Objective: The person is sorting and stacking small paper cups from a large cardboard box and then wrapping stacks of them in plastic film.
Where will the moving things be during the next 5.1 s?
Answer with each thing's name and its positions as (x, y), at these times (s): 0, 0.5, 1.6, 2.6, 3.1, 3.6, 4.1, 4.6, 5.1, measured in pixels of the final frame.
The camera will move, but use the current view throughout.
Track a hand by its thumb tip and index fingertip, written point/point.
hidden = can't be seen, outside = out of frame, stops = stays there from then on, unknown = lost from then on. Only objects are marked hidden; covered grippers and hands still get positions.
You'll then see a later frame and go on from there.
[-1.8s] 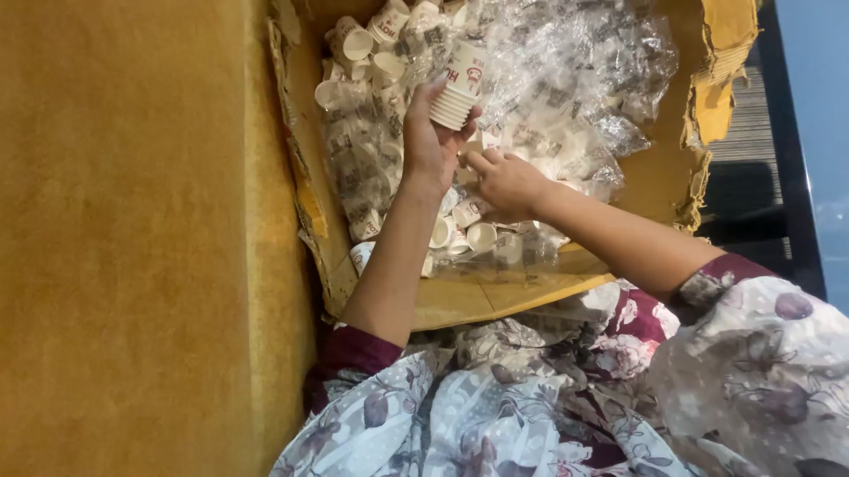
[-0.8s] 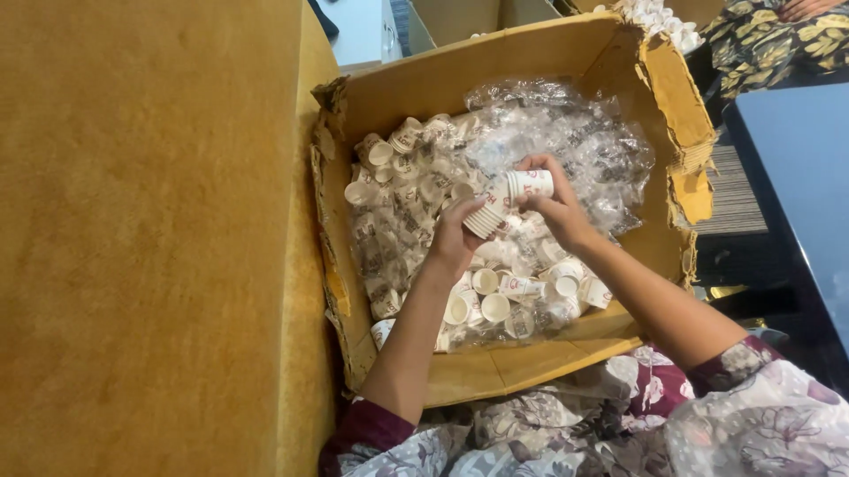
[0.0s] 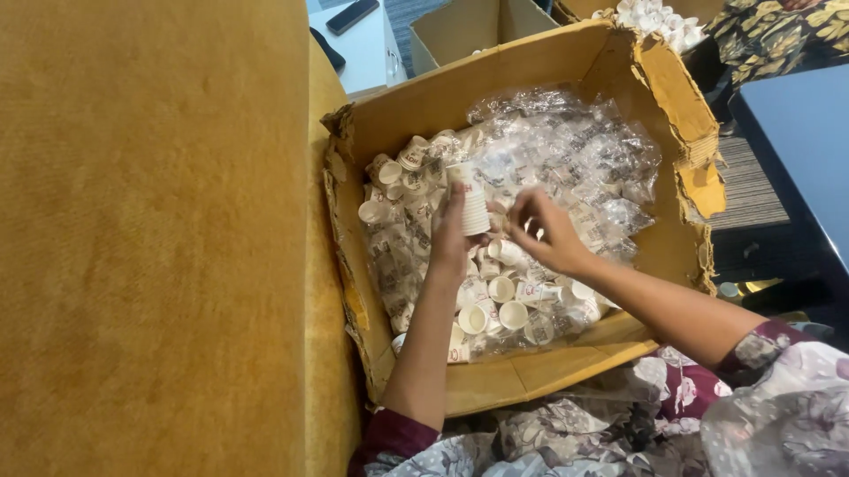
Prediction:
tall stack of white paper cups: (468, 199) (469, 202) (517, 213) (498, 198) (502, 209) (496, 218) (485, 210) (498, 206) (466, 208)
few nested white paper cups: hidden hidden hidden hidden (534, 191) (528, 188) (550, 168) (511, 186) hidden
left hand: (454, 184)/(475, 189) (461, 184)/(476, 194) (518, 198)/(497, 200) (493, 182)/(499, 184) (499, 194)/(507, 194) (489, 200)/(481, 200) (491, 196)/(490, 186) (510, 205)/(493, 175) (462, 202)/(452, 185)
right hand: (505, 230)/(515, 211) (523, 290)/(487, 279) (550, 190)/(552, 161) (525, 290)/(492, 260) (528, 213)/(528, 196) (536, 197)/(525, 163) (530, 189)/(530, 151) (513, 198)/(505, 194) (498, 245)/(495, 239)

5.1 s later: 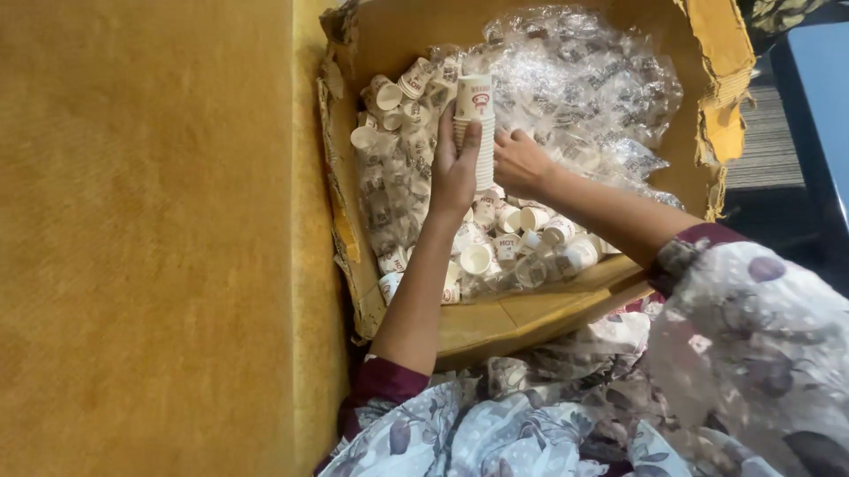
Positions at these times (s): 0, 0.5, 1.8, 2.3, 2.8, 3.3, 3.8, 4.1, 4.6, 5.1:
tall stack of white paper cups: (475, 130) (466, 121) (495, 136) (485, 130) (468, 107) (495, 115) (507, 108) (509, 96) (713, 86) outside
few nested white paper cups: hidden hidden (517, 40) (489, 66) hidden hidden hidden hidden hidden hidden
left hand: (473, 121)/(461, 98) (467, 113)/(448, 88) (488, 120)/(482, 98) (484, 123)/(455, 90) (462, 108)/(434, 60) (488, 122)/(469, 74) (500, 127)/(479, 83) (512, 119)/(482, 69) (581, 131)/(559, 79) (541, 120)/(560, 96)
right hand: (502, 178)/(499, 170) (508, 145)/(496, 133) (530, 50)/(527, 13) (503, 91)/(501, 44) (490, 164)/(487, 157) (490, 123)/(503, 114) (561, 66)/(555, 44) (551, 71)/outside (617, 176)/(631, 113) outside

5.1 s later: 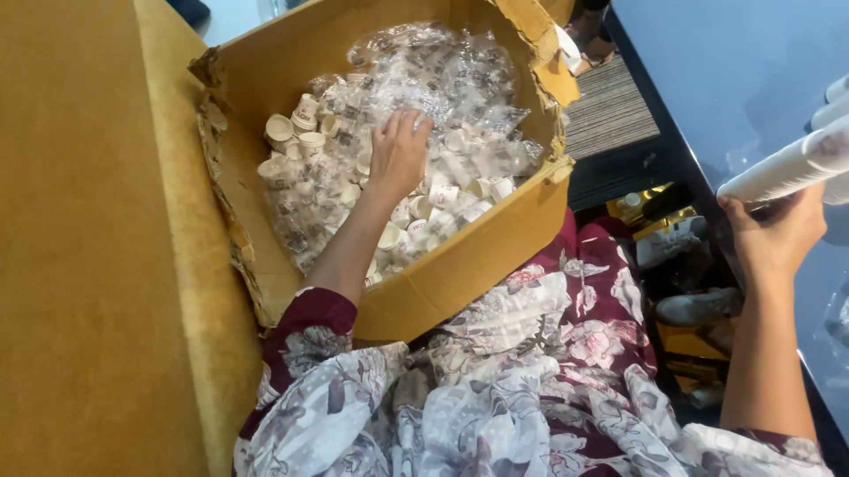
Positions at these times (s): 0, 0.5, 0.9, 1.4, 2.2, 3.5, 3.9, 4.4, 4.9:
tall stack of white paper cups: (789, 166) (842, 145) outside outside stops
clear printed plastic sleeve: hidden hidden (450, 97) (668, 127) (731, 279) outside (847, 300) outside outside
left hand: (422, 146)/(429, 122) (432, 139)/(443, 125) (448, 113)/(449, 115) (633, 104)/(641, 108) (717, 204)/(741, 181) (790, 178)/(794, 196) (791, 173)/(801, 190) outside outside
right hand: (724, 201)/(777, 179) (736, 185)/(801, 173) (751, 192)/(815, 178) (797, 200)/outside (816, 235)/(832, 170) outside/(790, 187) outside/(800, 183) outside outside

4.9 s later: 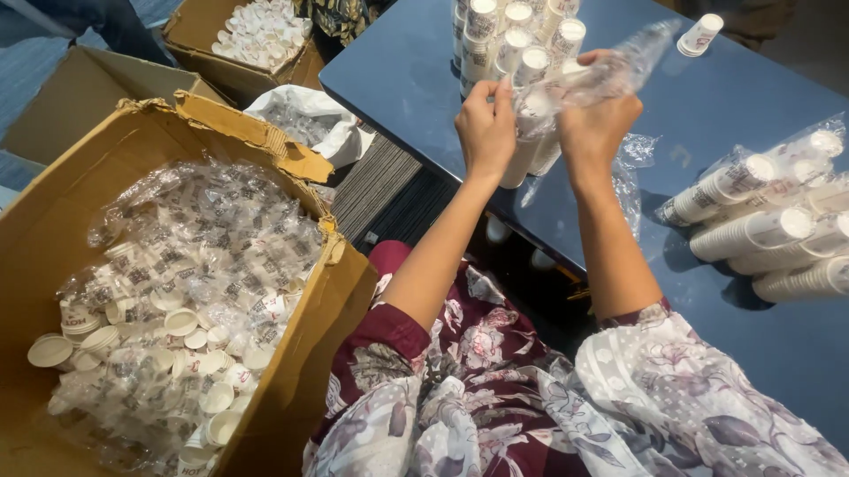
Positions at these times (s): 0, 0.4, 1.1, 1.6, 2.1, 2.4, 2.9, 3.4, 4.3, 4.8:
tall stack of white paper cups: (527, 139) (527, 139) (545, 134) (536, 139) (461, 244) (453, 328) (430, 398) (429, 369) (383, 382) (362, 420)
clear printed plastic sleeve: (590, 82) (557, 99) (554, 118) (549, 136) (476, 237) (476, 304) (468, 344) (472, 311) (415, 338) (417, 366)
left hand: (507, 78)/(509, 94) (516, 119)/(514, 127) (509, 141)/(506, 146) (504, 163)/(499, 163) (489, 206)/(473, 197) (454, 220)/(449, 216) (443, 253)/(435, 242) (415, 250)/(422, 248) (349, 259)/(380, 287) (363, 265)/(398, 299)
right hand: (568, 86)/(586, 61) (564, 138)/(573, 135) (542, 148)/(557, 142) (540, 164)/(548, 170) (512, 190)/(506, 195) (489, 215)/(479, 232) (463, 243)/(457, 263) (479, 199)/(470, 222) (475, 222)/(472, 227) (421, 268)/(429, 296)

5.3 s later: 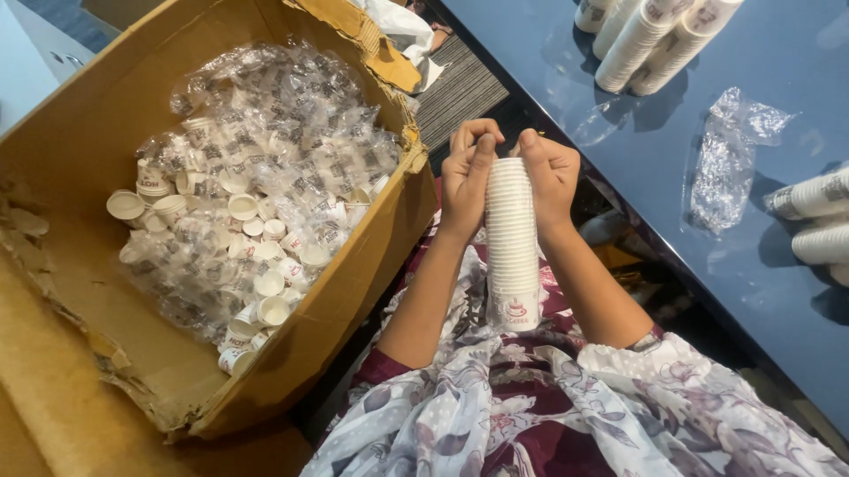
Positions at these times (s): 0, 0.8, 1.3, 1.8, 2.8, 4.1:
tall stack of white paper cups: (512, 245) (692, 59) (663, 24) outside outside hidden
clear printed plastic sleeve: (512, 248) (692, 59) (663, 24) outside outside hidden
cluster of wrapped cup stacks: (650, 37) (650, 37) (650, 37) outside outside hidden
left hand: (493, 141)/(502, 172) (557, 131)/(524, 109) (621, 74)/outside outside outside (184, 199)/(202, 206)
right hand: (529, 137)/(515, 172) (634, 106)/(672, 92) (604, 70)/(718, 15) (606, 49)/outside (632, 44)/outside (244, 161)/(189, 146)

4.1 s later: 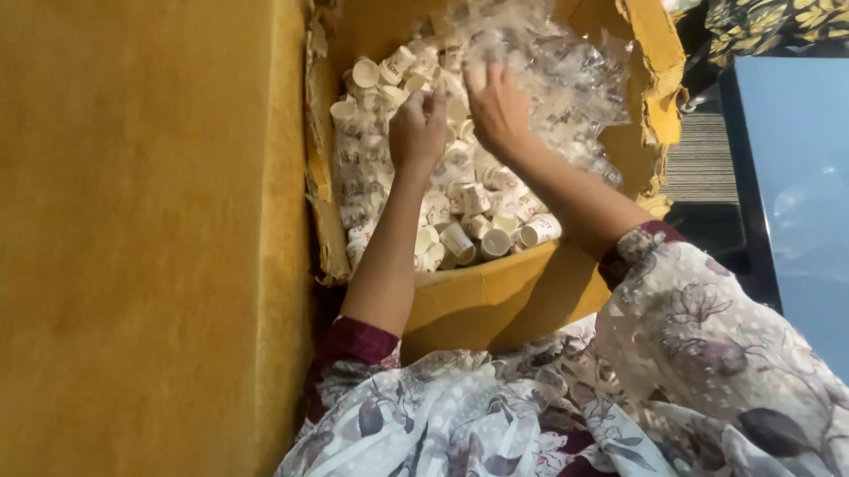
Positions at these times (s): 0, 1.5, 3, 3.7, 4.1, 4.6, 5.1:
short stack of white paper cups: hidden hidden (469, 108) (438, 85) (454, 86) (431, 90) (442, 95)
few nested white paper cups: hidden hidden hidden hidden hidden (460, 122) (469, 68)
left hand: (440, 94)/(438, 108) (434, 71)/(444, 90) (491, 107)/(460, 97) (440, 80)/(429, 71) (452, 84)/(445, 78) (428, 86)/(424, 73) (424, 89)/(431, 81)
right hand: (488, 99)/(466, 56) (462, 208)/(443, 179) (489, 89)/(491, 70) (467, 189)/(460, 194) (490, 191)/(488, 169) (459, 130)/(455, 102) (474, 82)/(486, 62)

